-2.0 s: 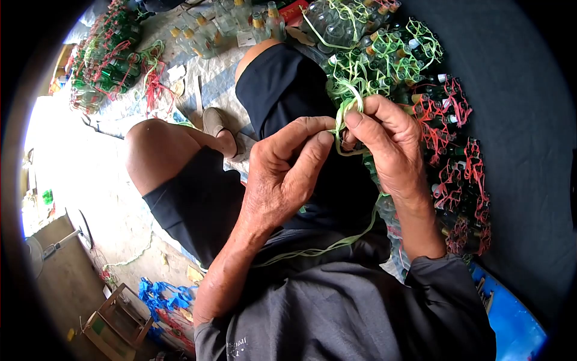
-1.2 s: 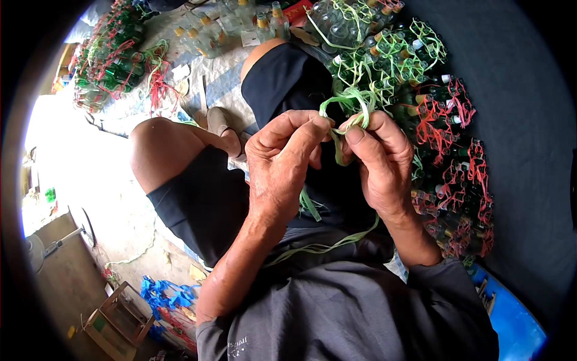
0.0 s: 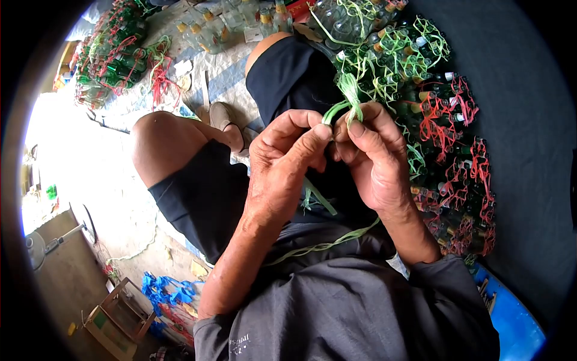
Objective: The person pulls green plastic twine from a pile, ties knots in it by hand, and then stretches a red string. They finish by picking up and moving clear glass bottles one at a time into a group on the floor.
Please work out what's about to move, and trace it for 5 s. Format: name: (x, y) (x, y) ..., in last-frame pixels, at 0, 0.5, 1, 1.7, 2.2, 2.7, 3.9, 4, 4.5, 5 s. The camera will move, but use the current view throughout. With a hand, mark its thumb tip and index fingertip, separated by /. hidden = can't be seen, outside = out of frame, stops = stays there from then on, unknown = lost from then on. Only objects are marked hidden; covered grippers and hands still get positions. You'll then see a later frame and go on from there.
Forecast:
long green twine with knotted red end: (347, 104) (346, 102) (346, 104) (328, 119) (326, 152) (332, 163) (380, 117) (374, 123) (417, 113) (459, 133)
left hand: (324, 128)/(326, 125) (302, 128)/(309, 112) (299, 129)/(310, 115) (275, 134)/(290, 126) (288, 182)/(299, 174) (199, 163)/(209, 144) (340, 47)/(353, 16) (353, 42)/(362, 14) (351, 85)/(346, 50) (311, 239)/(308, 216)
right hand: (357, 126)/(350, 119) (366, 130)/(354, 116) (385, 112)/(365, 104) (355, 124)/(346, 123) (342, 158)/(338, 161) (434, 109)/(426, 105) (361, 142)/(367, 90) (357, 128)/(360, 97) (457, 102)/(452, 100) (509, 129)/(506, 123)

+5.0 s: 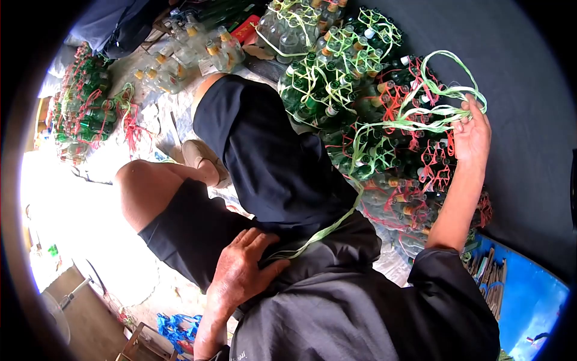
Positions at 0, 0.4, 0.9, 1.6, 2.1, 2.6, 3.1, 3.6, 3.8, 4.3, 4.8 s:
long green twine with knotted red end: (419, 119) (418, 117) (411, 110) (308, 124) (276, 172) (275, 181) (262, 202) (221, 243) (213, 226) (213, 175) (136, 217)
left hand: (284, 261)/(276, 241) (277, 252)/(275, 243) (264, 249)/(265, 247) (187, 287)/(196, 279) (243, 228)/(243, 226) (235, 234)/(236, 228) (183, 276)/(189, 276) (216, 257)/(213, 252) (198, 257)/(196, 254) (134, 239)/(142, 242) (102, 239)/(109, 238)
right hand: (472, 101)/(468, 96) (474, 106)/(469, 98) (472, 86)/(460, 74) (322, 100)/(317, 98) (306, 122)/(298, 114) (338, 121)/(330, 132) (367, 104)/(365, 113) (223, 255)/(216, 228) (238, 195)/(253, 199) (373, 84)/(365, 94) (352, 116)/(350, 111)

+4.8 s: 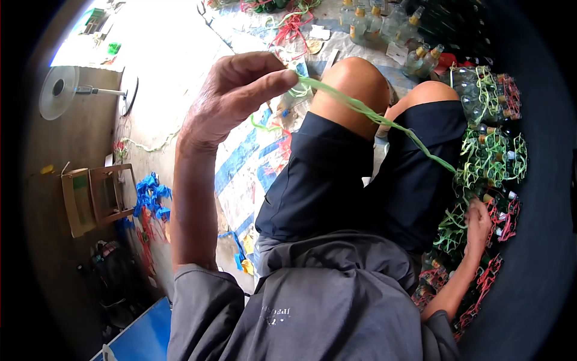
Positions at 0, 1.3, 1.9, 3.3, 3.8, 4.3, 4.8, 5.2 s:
long green twine with knotted red end: (374, 116) (380, 98) (388, 116) (398, 159) (458, 178) (384, 128) (451, 138) (452, 147)
left hand: (296, 76)/(292, 84) (299, 67)/(281, 86) (272, 60)/(256, 81) (242, 68)/(230, 85) (246, 79)/(245, 86) (351, 67)/(333, 73) (342, 91)/(342, 93) (335, 94)/(330, 95)
right hand: (477, 203)/(476, 199) (503, 177)/(497, 184) (510, 206)/(504, 207) (494, 240)/(489, 240) (472, 252)/(473, 247) (426, 182)/(447, 151) (476, 179)/(472, 185) (479, 186)/(477, 191)

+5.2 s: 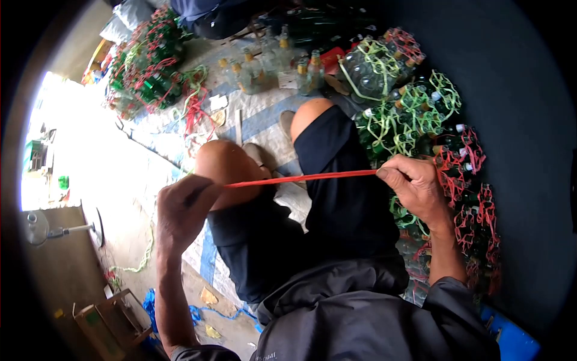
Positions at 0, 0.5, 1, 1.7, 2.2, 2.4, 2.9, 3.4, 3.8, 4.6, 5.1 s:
long green twine with knotted red end: (302, 178) (321, 181) (401, 118) (405, 138) (348, 115) stops
left hand: (213, 188)/(211, 189) (219, 169)/(216, 172) (320, 72)/(320, 66) (324, 102)/(324, 89) (262, 144)/(270, 127) (229, 182)/(237, 164) (234, 286)/(237, 284) (275, 307)/(276, 307) (263, 304)/(264, 303) (248, 241)/(251, 241) (249, 229)/(252, 230)
right hand: (381, 171)/(385, 175) (412, 192)/(415, 199) (460, 161)/(454, 171) (422, 153)/(421, 159) (417, 161)/(422, 154) (416, 162)/(421, 154) (407, 152)/(408, 142) (394, 152)/(389, 144) (395, 149)/(391, 141) (354, 130)/(356, 108) (322, 139)/(330, 108)

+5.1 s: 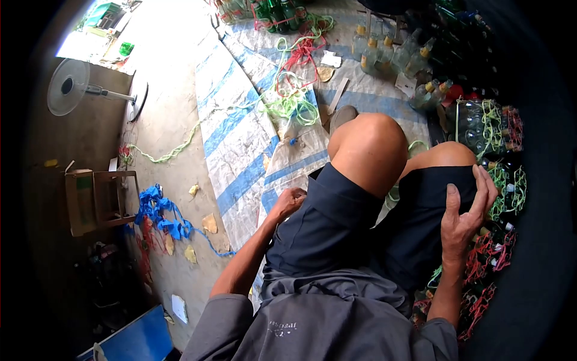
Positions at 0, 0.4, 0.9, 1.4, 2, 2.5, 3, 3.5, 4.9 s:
tangled bunch of green twine: (290, 106) (290, 106) (290, 106) (290, 106) (292, 107) (280, 95) (253, 74) stops
flat wooden stick: (339, 95) (339, 95) (339, 95) (339, 95) (339, 95) (339, 95) (339, 95) (339, 95) (350, 88)
left hand: (305, 196)/(305, 197) (304, 187)/(306, 185) (307, 164)/(308, 161) (318, 132)/(320, 121) (304, 107)/(300, 99) (273, 82)/(274, 85) (279, 81)/(276, 72) (323, 88)/(322, 87) (337, 98)/(335, 97)
right hand: (454, 184)/(476, 167) (456, 183)/(477, 165) (457, 181)/(477, 164) (460, 178)/(478, 160) (459, 147)/(474, 147) (461, 151)/(476, 150) (458, 145)/(474, 141) (462, 151)/(478, 145) (461, 155)/(475, 146)

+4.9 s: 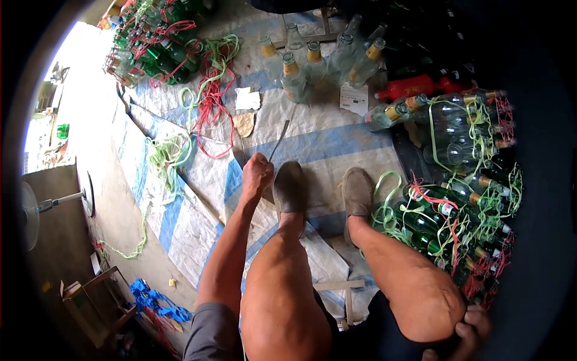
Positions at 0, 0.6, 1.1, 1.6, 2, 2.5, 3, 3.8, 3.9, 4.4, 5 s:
left hand: (266, 164)/(263, 164) (223, 258)/(221, 262) (289, 300)/(293, 292) outside outside outside outside outside outside outside outside
right hand: (432, 352)/(462, 320) (431, 358)/(462, 335) outside/(463, 353) outside outside outside outside (449, 354)/(466, 344) (448, 352)/(464, 343) stops

